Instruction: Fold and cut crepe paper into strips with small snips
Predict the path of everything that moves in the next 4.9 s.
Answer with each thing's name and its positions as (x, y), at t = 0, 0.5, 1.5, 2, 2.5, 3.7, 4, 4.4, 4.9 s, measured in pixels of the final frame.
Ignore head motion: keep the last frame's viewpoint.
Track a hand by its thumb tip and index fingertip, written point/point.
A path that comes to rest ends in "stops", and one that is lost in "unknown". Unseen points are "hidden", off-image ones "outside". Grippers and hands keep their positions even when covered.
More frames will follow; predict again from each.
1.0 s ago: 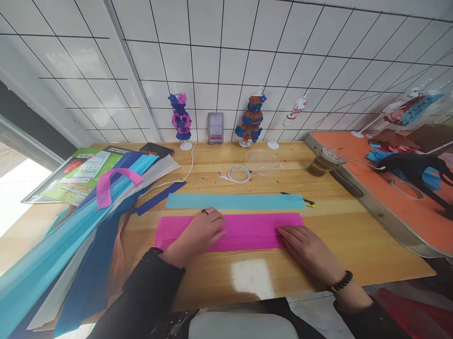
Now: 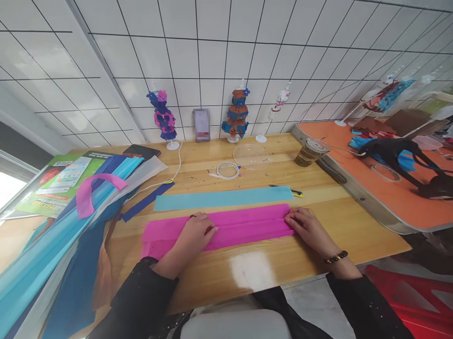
left hand: (217, 228)/(213, 234) (216, 226)/(210, 233) (216, 224)/(209, 232) (216, 225)/(209, 232) (216, 224)/(209, 231) (216, 225)/(215, 223) (214, 229)/(230, 226) (223, 233)/(234, 229) (226, 235)/(234, 229)
right hand: (287, 220)/(286, 222) (290, 218)/(289, 221) (291, 216)/(295, 224) (291, 216)/(295, 224) (290, 216)/(296, 224) (291, 216)/(294, 220) (292, 216)/(294, 219) (292, 216)/(295, 219) (287, 225)/(282, 212)

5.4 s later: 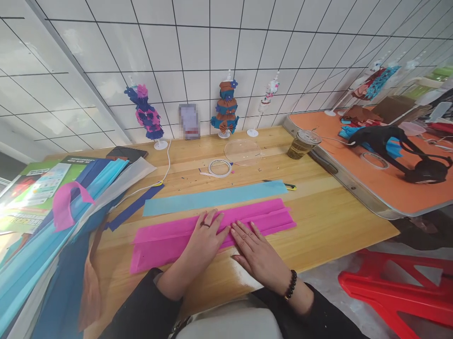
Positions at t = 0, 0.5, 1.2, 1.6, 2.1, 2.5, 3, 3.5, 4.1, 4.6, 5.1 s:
left hand: (223, 237)/(229, 228) (220, 236)/(228, 229) (218, 236)/(228, 229) (218, 236)/(228, 229) (217, 236)/(228, 229) (219, 236)/(229, 230) (215, 235)/(222, 226) (170, 237)/(169, 240) (150, 241)/(144, 251) (148, 242)/(138, 254) (143, 243)/(133, 256)
right hand: (236, 255)/(229, 231) (247, 247)/(241, 224) (267, 238)/(262, 216) (275, 232)/(269, 213) (287, 222)/(282, 206) (275, 227)/(275, 206) (230, 257)/(223, 231) (229, 259)/(223, 234) stops

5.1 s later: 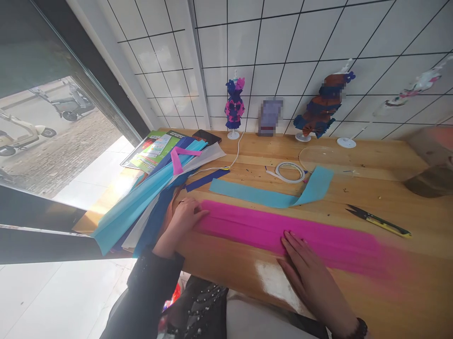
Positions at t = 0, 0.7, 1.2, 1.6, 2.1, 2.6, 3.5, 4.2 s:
left hand: (208, 209)/(199, 215) (207, 211)/(200, 212) (247, 237)/(252, 224) (263, 258)/(255, 226) unknown
right hand: (281, 265)/(280, 240) (267, 250)/(268, 232) (266, 251)/(266, 232) (267, 251)/(267, 233) (267, 251)/(267, 233) (267, 251)/(267, 233) (314, 266)/(317, 239) (359, 269)/(368, 240)

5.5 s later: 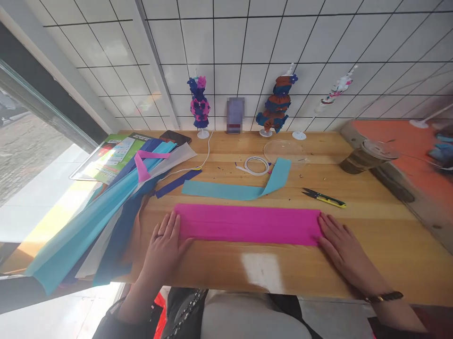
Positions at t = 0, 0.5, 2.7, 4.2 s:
wide magenta crepe paper sheet: (248, 224) (247, 223) (212, 197) (229, 190)
left hand: (192, 237)/(180, 215) (174, 223)/(182, 221) (207, 255)/(213, 254) (258, 229)/(257, 208)
right hand: (320, 241)/(317, 219) (328, 231)/(314, 220) (245, 153)/(245, 150) (286, 232)/(282, 222)

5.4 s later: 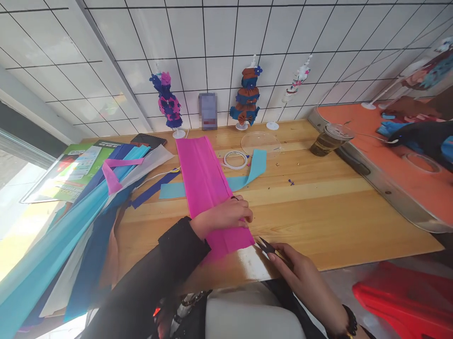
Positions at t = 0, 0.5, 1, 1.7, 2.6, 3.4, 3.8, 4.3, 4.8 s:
yellow and black snips: (273, 251) (268, 233) (270, 216) (275, 234) (268, 230) (268, 230) (267, 230) (264, 226) (263, 225)
left hand: (250, 225)/(251, 225) (252, 221)/(249, 222) (259, 210)/(262, 210) (261, 211)/(259, 214) (261, 211)/(259, 216) stops
right hand: (272, 255)/(266, 249) (261, 237)/(258, 231) (261, 217)/(261, 224) (278, 235)/(280, 250) (269, 226)/(266, 239) (268, 226)/(267, 240) (267, 226)/(268, 241) (265, 224)/(265, 237) (265, 224)/(264, 237)

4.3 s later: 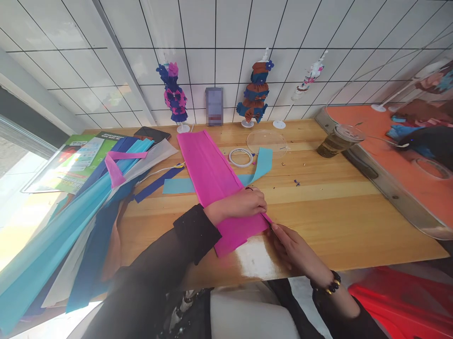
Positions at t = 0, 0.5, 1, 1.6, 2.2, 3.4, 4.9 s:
yellow and black snips: (271, 226) (270, 225) (270, 224) (269, 222) (266, 217) (266, 218) (268, 220)
left hand: (266, 209)/(262, 217) (267, 209)/(261, 217) (251, 192)/(263, 195) (254, 193)/(266, 196) (255, 193)/(265, 196) (252, 190)/(261, 191) (252, 191)/(261, 191)

